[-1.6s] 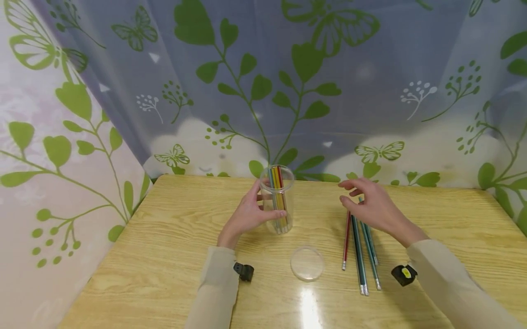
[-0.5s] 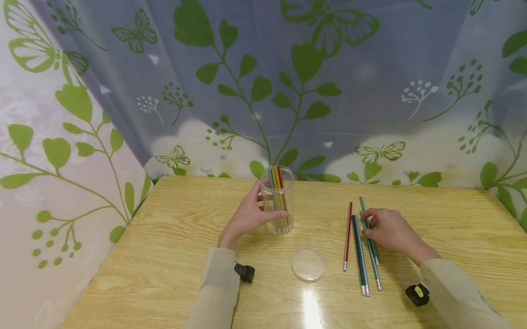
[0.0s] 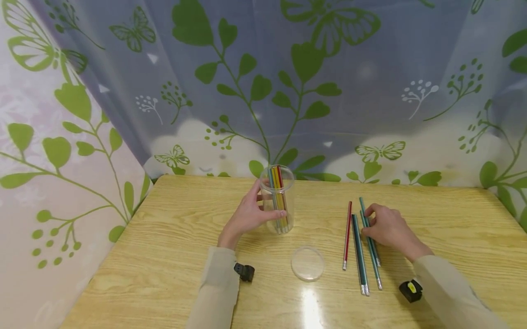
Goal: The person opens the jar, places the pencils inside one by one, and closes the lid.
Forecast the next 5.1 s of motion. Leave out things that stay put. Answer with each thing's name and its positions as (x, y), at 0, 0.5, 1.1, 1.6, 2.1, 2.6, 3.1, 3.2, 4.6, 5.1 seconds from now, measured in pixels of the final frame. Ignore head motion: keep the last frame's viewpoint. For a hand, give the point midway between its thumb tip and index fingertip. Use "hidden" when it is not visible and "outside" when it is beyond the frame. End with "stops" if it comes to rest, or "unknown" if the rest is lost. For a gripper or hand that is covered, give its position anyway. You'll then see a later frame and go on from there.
teal pencil with dark stripes: (371, 250) (377, 249) (380, 250) (382, 248) (381, 234) (375, 217) (362, 193) (361, 188) (338, 143) (326, 136)
right hand: (358, 222) (360, 218) (366, 217) (370, 213) (370, 199) (371, 181) (361, 161) (359, 158) (352, 121) (341, 114)

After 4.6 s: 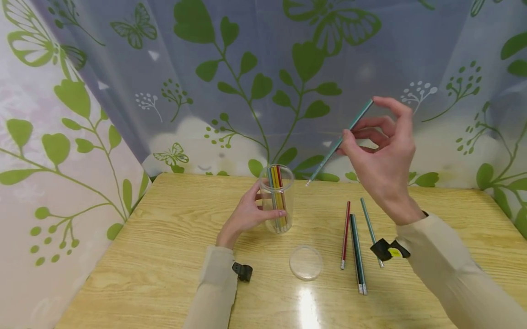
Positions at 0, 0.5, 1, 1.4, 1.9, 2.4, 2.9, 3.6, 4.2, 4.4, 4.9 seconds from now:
teal pencil with dark stripes: (339, 143) (327, 135) (310, 139) (294, 155) (286, 178) (283, 194) (280, 198) hidden hidden hidden hidden
right hand: (353, 121) (342, 114) (319, 118) (299, 131) (284, 152) (279, 169) (278, 174) (276, 169) (279, 171) (284, 172) (305, 177)

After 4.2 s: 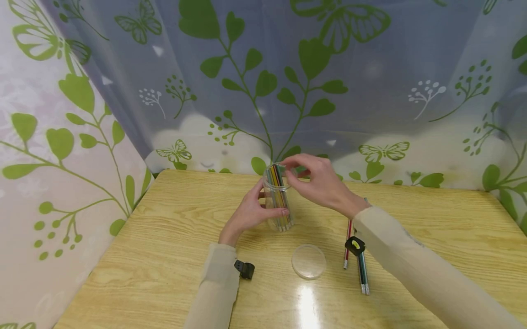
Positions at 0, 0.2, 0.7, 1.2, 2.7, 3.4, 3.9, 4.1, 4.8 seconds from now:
teal pencil: (376, 235) (376, 235) (376, 235) (376, 235) (376, 233) (383, 234) (387, 229) (388, 227) (382, 218)
right hand: (283, 170) (288, 171) (309, 176) (330, 182) (362, 206) (364, 206) (371, 197) (374, 193) (377, 183)

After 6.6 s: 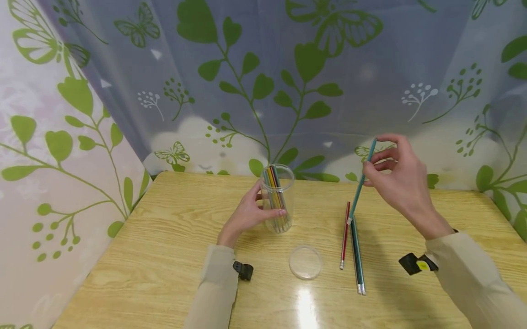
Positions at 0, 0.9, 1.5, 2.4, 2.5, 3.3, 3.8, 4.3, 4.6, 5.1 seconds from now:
teal pencil: (361, 182) (339, 149) (324, 132) (290, 156) (289, 160) (285, 185) (283, 194) (283, 196) stops
right hand: (364, 153) (347, 125) (334, 110) (292, 134) (290, 137) (283, 158) (281, 169) (279, 170) stops

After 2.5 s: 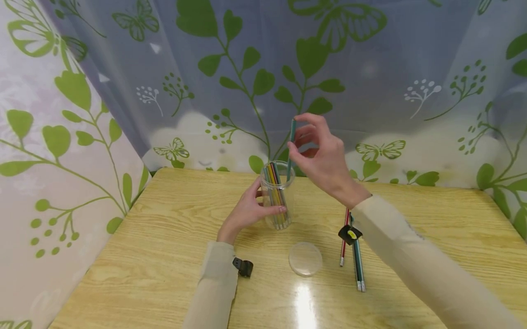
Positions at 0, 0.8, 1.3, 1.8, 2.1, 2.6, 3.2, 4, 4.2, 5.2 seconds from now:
teal pencil: (290, 157) (286, 182) (284, 191) (283, 194) (283, 194) (281, 196) hidden hidden hidden hidden
right hand: (292, 134) (284, 155) (282, 166) (280, 167) (279, 170) (279, 171) (281, 177) (333, 188) (340, 194) (342, 203)

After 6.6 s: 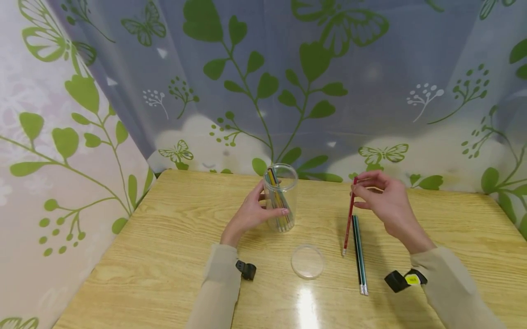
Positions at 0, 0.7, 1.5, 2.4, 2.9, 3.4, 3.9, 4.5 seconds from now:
red pencil: (349, 217) (342, 182) (323, 153) (291, 183) (291, 192) (290, 196) (288, 201) (287, 204)
right hand: (349, 183) (355, 160) (347, 138) (299, 160) (293, 167) (290, 172) (288, 178) (289, 185)

